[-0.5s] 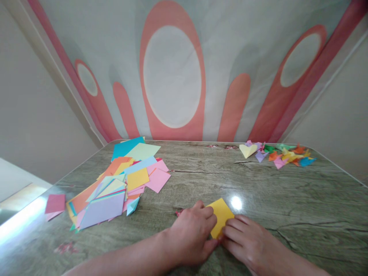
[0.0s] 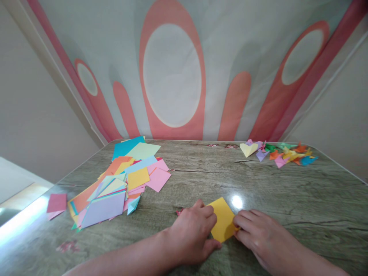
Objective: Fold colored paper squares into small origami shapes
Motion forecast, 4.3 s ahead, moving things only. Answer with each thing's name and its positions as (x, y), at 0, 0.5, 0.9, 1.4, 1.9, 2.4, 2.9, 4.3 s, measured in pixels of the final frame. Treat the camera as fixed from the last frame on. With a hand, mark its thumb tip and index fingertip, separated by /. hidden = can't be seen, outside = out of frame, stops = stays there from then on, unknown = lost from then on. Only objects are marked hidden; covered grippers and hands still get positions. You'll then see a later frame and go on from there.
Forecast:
yellow paper square: (222, 219) (223, 219) (220, 209) stops
left hand: (222, 249)/(214, 231) (223, 251)/(213, 230) (212, 232)/(223, 223) (208, 240)/(223, 232) (205, 242)/(221, 235) (201, 245)/(220, 236) (202, 243)/(220, 237) (203, 241)/(217, 238)
right hand: (239, 234)/(239, 242) (243, 232)/(240, 239) (241, 220)/(234, 224) (237, 229)/(224, 228) (242, 222)/(233, 224) (250, 215)/(240, 220) (234, 231)/(223, 233) (247, 215)/(237, 222)

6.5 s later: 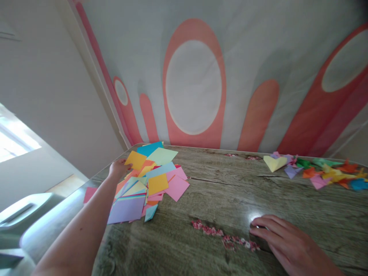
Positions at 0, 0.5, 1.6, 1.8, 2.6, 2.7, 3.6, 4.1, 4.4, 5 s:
yellow paper square: (136, 161) (140, 166) (143, 169) stops
yellow paper square: (158, 184) (158, 184) (160, 183) (159, 180) (239, 224) (241, 223) (243, 226) (243, 227) (243, 231) (243, 231)
left hand: (134, 165)/(131, 164) (140, 163)/(137, 162) (163, 189)/(162, 185) (159, 182)/(158, 185) (232, 240)/(230, 243) (232, 242)/(232, 244) (230, 230)/(226, 234) (230, 229)/(224, 234) (230, 233)/(225, 238) (231, 232)/(225, 237)
right hand: (268, 240)/(253, 234) (268, 239)/(252, 233) (269, 239)/(252, 233) (268, 238)/(252, 233) (258, 242)/(248, 236) (260, 240)/(250, 242) (261, 236)/(262, 244) (261, 236)/(267, 246) (262, 237)/(269, 250) (262, 237)/(269, 249)

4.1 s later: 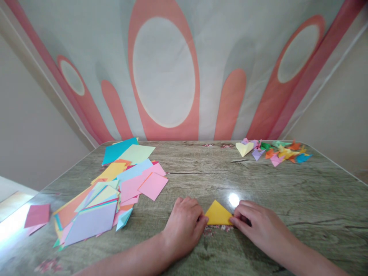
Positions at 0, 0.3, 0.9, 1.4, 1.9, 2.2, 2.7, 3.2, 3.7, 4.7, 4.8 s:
left hand: (207, 219)/(202, 225) (208, 223)/(203, 228) (208, 222)/(204, 228) (208, 224)/(204, 229) (208, 224)/(204, 229) (208, 223)/(204, 229) (209, 224)/(204, 230) (208, 229)/(221, 226) (208, 228)/(220, 226) (204, 234)/(213, 238) (203, 234)/(211, 238)
right hand: (234, 218)/(239, 226) (235, 219)/(241, 229) (235, 219)/(241, 228) (235, 219)/(240, 228) (235, 218)/(241, 227) (235, 218)/(241, 228) (235, 217)/(240, 226) (237, 215)/(234, 220) (231, 241)/(217, 236) (239, 227)/(236, 238) (242, 226)/(240, 240)

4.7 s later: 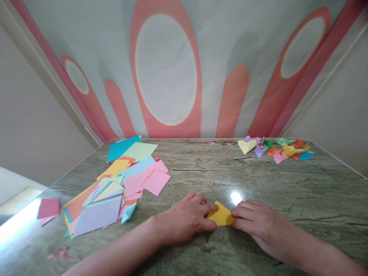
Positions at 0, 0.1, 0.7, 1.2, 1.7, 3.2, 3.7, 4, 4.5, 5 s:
left hand: (205, 227)/(214, 232) (205, 228)/(212, 231) (199, 230)/(204, 233) unknown
right hand: (240, 221)/(237, 232) (242, 221)/(240, 234) (245, 218)/(248, 233) (246, 217)/(250, 234) (250, 207)/(243, 218) (230, 236)/(218, 220) unknown

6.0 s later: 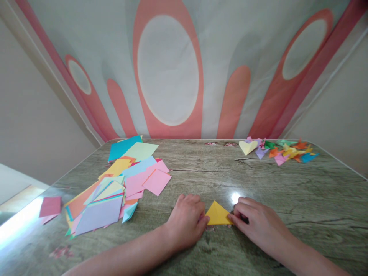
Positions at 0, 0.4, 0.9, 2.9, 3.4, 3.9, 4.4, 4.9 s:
left hand: (208, 218)/(204, 219) (209, 222)/(222, 220) (213, 224)/(221, 224) (205, 223)/(210, 207) (210, 217)/(214, 220) unknown
right hand: (232, 215)/(241, 223) (235, 216)/(230, 218) (232, 230)/(221, 232) (243, 207)/(235, 212) (235, 233)/(225, 224) (234, 225)/(223, 221) (232, 219)/(238, 228) (232, 215)/(239, 224)

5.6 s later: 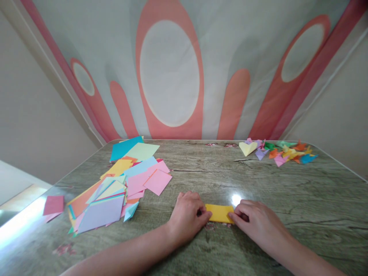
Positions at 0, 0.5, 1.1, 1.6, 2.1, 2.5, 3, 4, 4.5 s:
left hand: (210, 214)/(205, 219) (211, 217)/(206, 222) (210, 217)/(206, 214) (210, 218)/(209, 209) (210, 220)/(207, 213) (211, 218)/(215, 212) (215, 209)/(214, 215) (217, 211)/(213, 216) (214, 212)/(216, 213)
right hand: (232, 214)/(241, 224) (233, 215)/(243, 228) (234, 216)/(243, 226) (235, 217)/(233, 214) (234, 217)/(230, 212) (234, 216)/(229, 215) (230, 212)/(232, 217) (231, 211)/(232, 218) (231, 212)/(234, 220)

